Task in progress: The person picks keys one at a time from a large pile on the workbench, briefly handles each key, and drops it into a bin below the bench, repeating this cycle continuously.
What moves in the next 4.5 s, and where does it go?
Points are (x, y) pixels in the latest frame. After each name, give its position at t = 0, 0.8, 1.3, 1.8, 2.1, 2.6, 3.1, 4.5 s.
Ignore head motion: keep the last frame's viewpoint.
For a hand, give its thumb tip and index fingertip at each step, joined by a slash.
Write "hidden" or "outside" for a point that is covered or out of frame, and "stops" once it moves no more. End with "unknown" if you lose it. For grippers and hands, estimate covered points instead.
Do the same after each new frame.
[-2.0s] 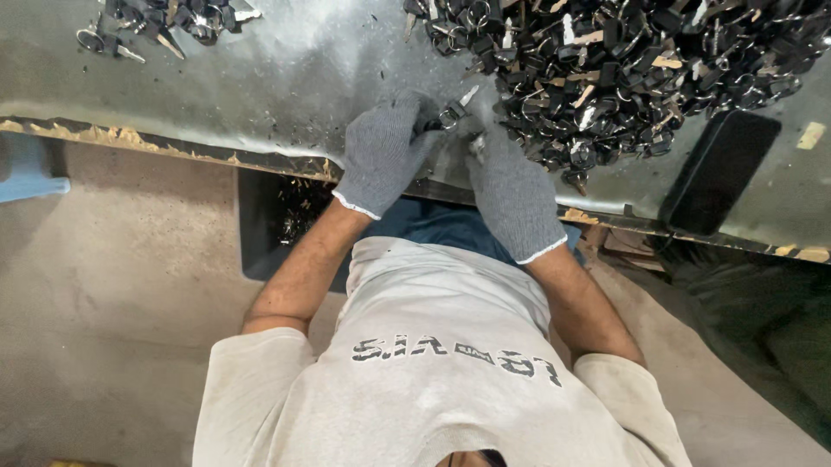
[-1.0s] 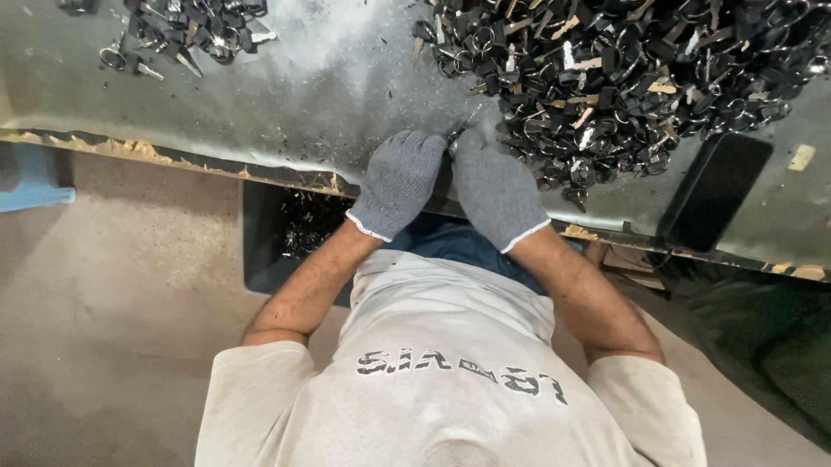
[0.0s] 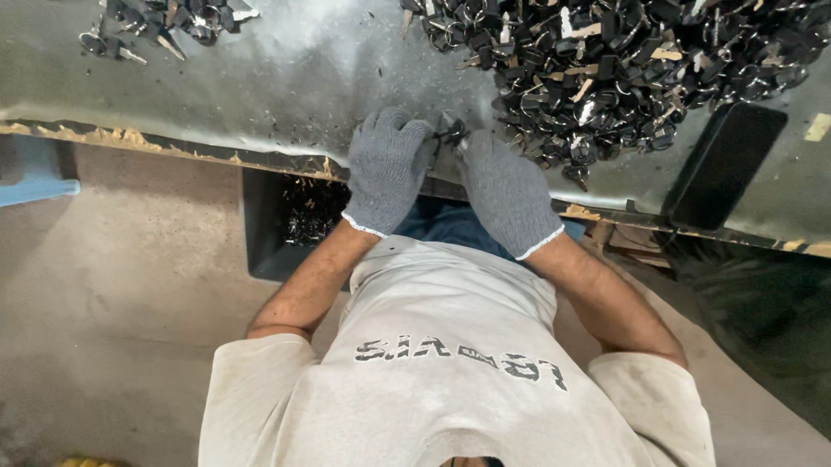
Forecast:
small metal trimming knife: (461, 145) (459, 154) (457, 147) (455, 140) (474, 133) (455, 150) (436, 167) (456, 131)
black-headed keys on a ring: hidden hidden hidden hidden (463, 110) (452, 118) (456, 128) (452, 108)
left hand: (426, 146)/(428, 126) (431, 152)/(441, 113) (436, 149)/(442, 123) unknown
right hand: (459, 162)/(476, 147) (463, 162)/(475, 149) (471, 146)/(482, 118) (452, 158)/(471, 128) (466, 157)/(491, 124) (458, 142)/(472, 136) (441, 184)/(458, 164) (460, 139)/(479, 111)

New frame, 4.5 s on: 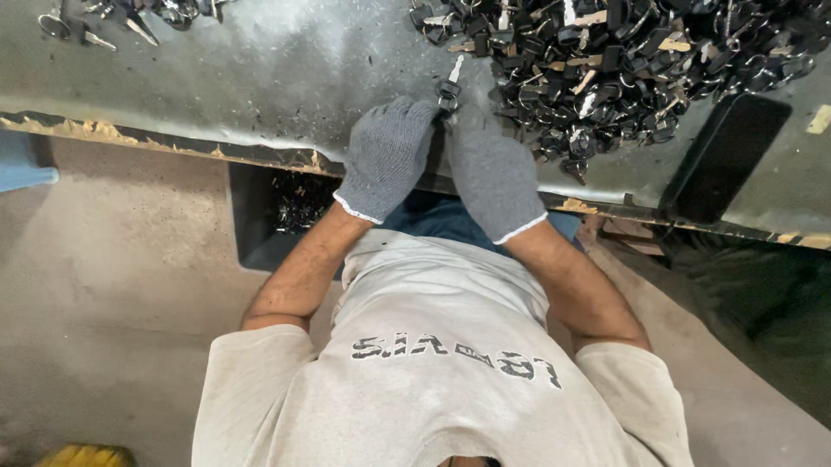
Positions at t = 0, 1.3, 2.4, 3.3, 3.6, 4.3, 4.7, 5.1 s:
small metal trimming knife: (451, 121) (463, 139) hidden (455, 131) (454, 121) (450, 117) (470, 120) (451, 116)
black-headed keys on a ring: (447, 96) (452, 126) (450, 115) (451, 101) (445, 101) (169, 40) stops
left hand: (427, 128)/(431, 109) (430, 139)/(423, 134) (435, 105)/(446, 68) (427, 134)/(427, 114) (430, 131)/(426, 103) (413, 26)/outside (448, 120)/(440, 103) (426, 124)/(431, 101)
right hand: (455, 129)/(474, 100) (459, 158)/(473, 144) (443, 164)/(461, 134) (452, 149)/(467, 117) (453, 138)/(471, 121) (447, 139)/(461, 101) (463, 148)/(487, 113) (449, 140)/(468, 96)

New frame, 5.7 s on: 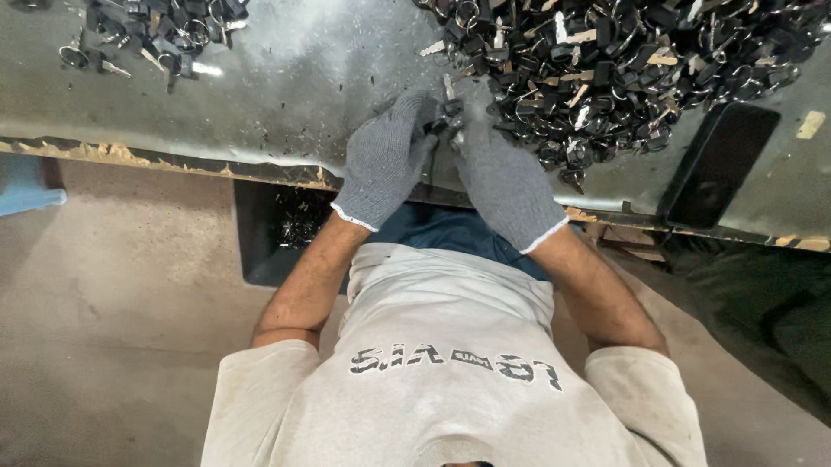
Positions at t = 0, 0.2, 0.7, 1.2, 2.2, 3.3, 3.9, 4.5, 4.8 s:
small metal trimming knife: (457, 137) hidden hidden hidden (454, 148) (446, 166) (455, 159) (463, 152) (467, 149)
black-headed keys on a ring: (449, 115) (447, 110) (443, 102) (443, 106) (449, 133) (450, 136) (454, 140) (456, 143) (441, 119)
left hand: (429, 139)/(429, 103) (427, 141)/(435, 119) (422, 143)/(431, 118) (422, 138)/(430, 116) (430, 147)/(425, 136) (433, 187)/(431, 177) (435, 166)/(428, 163) (447, 128)/(460, 96) (433, 141)/(432, 103)
right hand: (460, 155)/(479, 112) (457, 142)/(471, 107) (457, 141)/(466, 105) (457, 138)/(465, 104) (456, 161)/(466, 140) (455, 170)/(468, 160) (471, 155)/(480, 135) (441, 187)/(452, 156) (457, 168)/(477, 135)

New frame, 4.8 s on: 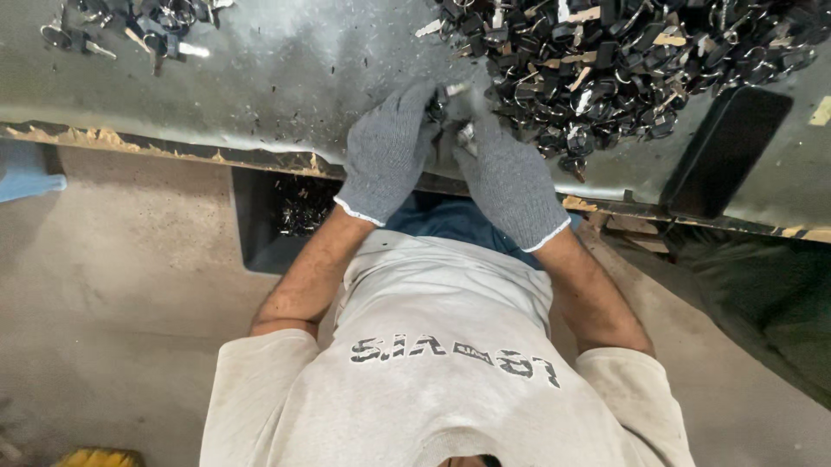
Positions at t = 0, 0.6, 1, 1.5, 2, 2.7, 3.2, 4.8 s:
small metal trimming knife: (466, 135) (455, 113) (455, 108) (443, 136) (448, 132) (451, 118) hidden (454, 127)
black-headed keys on a ring: (439, 104) (438, 104) (439, 102) (450, 116) (228, 1) stops
left hand: (431, 127)/(430, 87) (425, 134)/(421, 95) (421, 136)/(425, 100) (432, 147)/(425, 140) (430, 22)/outside (428, 133)/(432, 107) (430, 137)/(436, 111) (429, 131)/(427, 118)
right hand: (456, 154)/(477, 120) (449, 138)/(463, 105) (438, 136)/(456, 115) (458, 146)/(470, 130) (440, 154)/(459, 130) (445, 140)/(464, 110) (457, 137)/(472, 130) (458, 145)/(473, 121)

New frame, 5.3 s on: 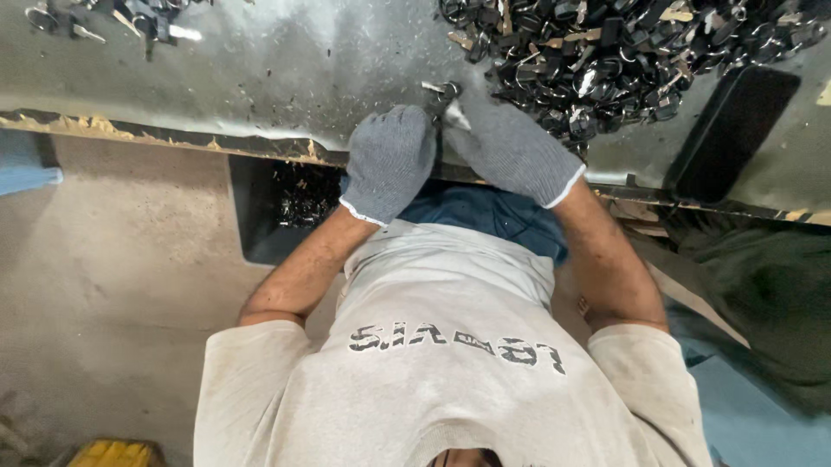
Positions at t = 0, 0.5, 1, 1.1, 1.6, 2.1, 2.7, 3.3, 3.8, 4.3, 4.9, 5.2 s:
small metal trimming knife: (454, 115) (479, 105) (466, 114) (463, 116) (451, 125) (440, 122) (444, 117) (444, 128) (449, 116) (455, 127) (463, 114) (465, 106)
black-headed keys on a ring: (445, 95) (436, 92) (436, 101) (434, 99) (446, 84) (443, 85) (439, 104) (448, 107) (446, 101) outside hidden hidden
left hand: (429, 131)/(419, 130) (432, 108)/(424, 68) (428, 114)/(428, 102) (427, 115)/(428, 99) (419, 111)/(429, 80) (415, 119)/(433, 87) (424, 123)/(416, 115) (427, 138)/(422, 129) (428, 128)/(417, 128) (428, 78)/(418, 66) (434, 120)/(430, 98) (433, 124)/(436, 108)
right hand: (450, 147)/(464, 116) (562, 337)/(505, 374) (491, 413)/(506, 426) (470, 422)/(492, 430) (469, 396)/(533, 453) (440, 129)/(456, 122) (453, 134)/(466, 122) (445, 140)/(460, 114) (468, 124)/(477, 99) (457, 144)/(478, 99) (456, 134)/(473, 99) (452, 132)/(469, 106)

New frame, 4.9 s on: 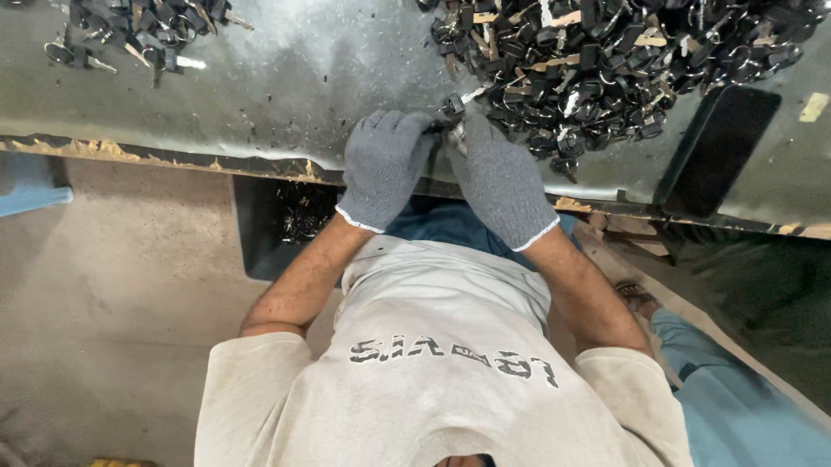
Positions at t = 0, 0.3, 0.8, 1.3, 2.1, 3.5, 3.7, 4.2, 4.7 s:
small metal trimming knife: (457, 132) (458, 125) (458, 133) (458, 141) (447, 158) (452, 130) (452, 128) hidden hidden
black-headed keys on a ring: (452, 109) (447, 108) (446, 101) (446, 129) (389, 71) hidden hidden hidden hidden
left hand: (429, 138)/(424, 118) (427, 142)/(430, 127) (419, 145)/(434, 110) (427, 141)/(420, 135) (441, 102)/(422, 82) (422, 136)/(425, 116) (422, 138)/(428, 113) (430, 150)/(434, 122) (427, 144)/(430, 117)
right hand: (450, 152)/(466, 118) (447, 149)/(463, 124) (454, 146)/(467, 139) (457, 156)/(473, 136) (448, 179)/(464, 151) (453, 143)/(467, 116) (449, 147)/(467, 126) (461, 147)/(465, 131) (461, 135)/(476, 123)

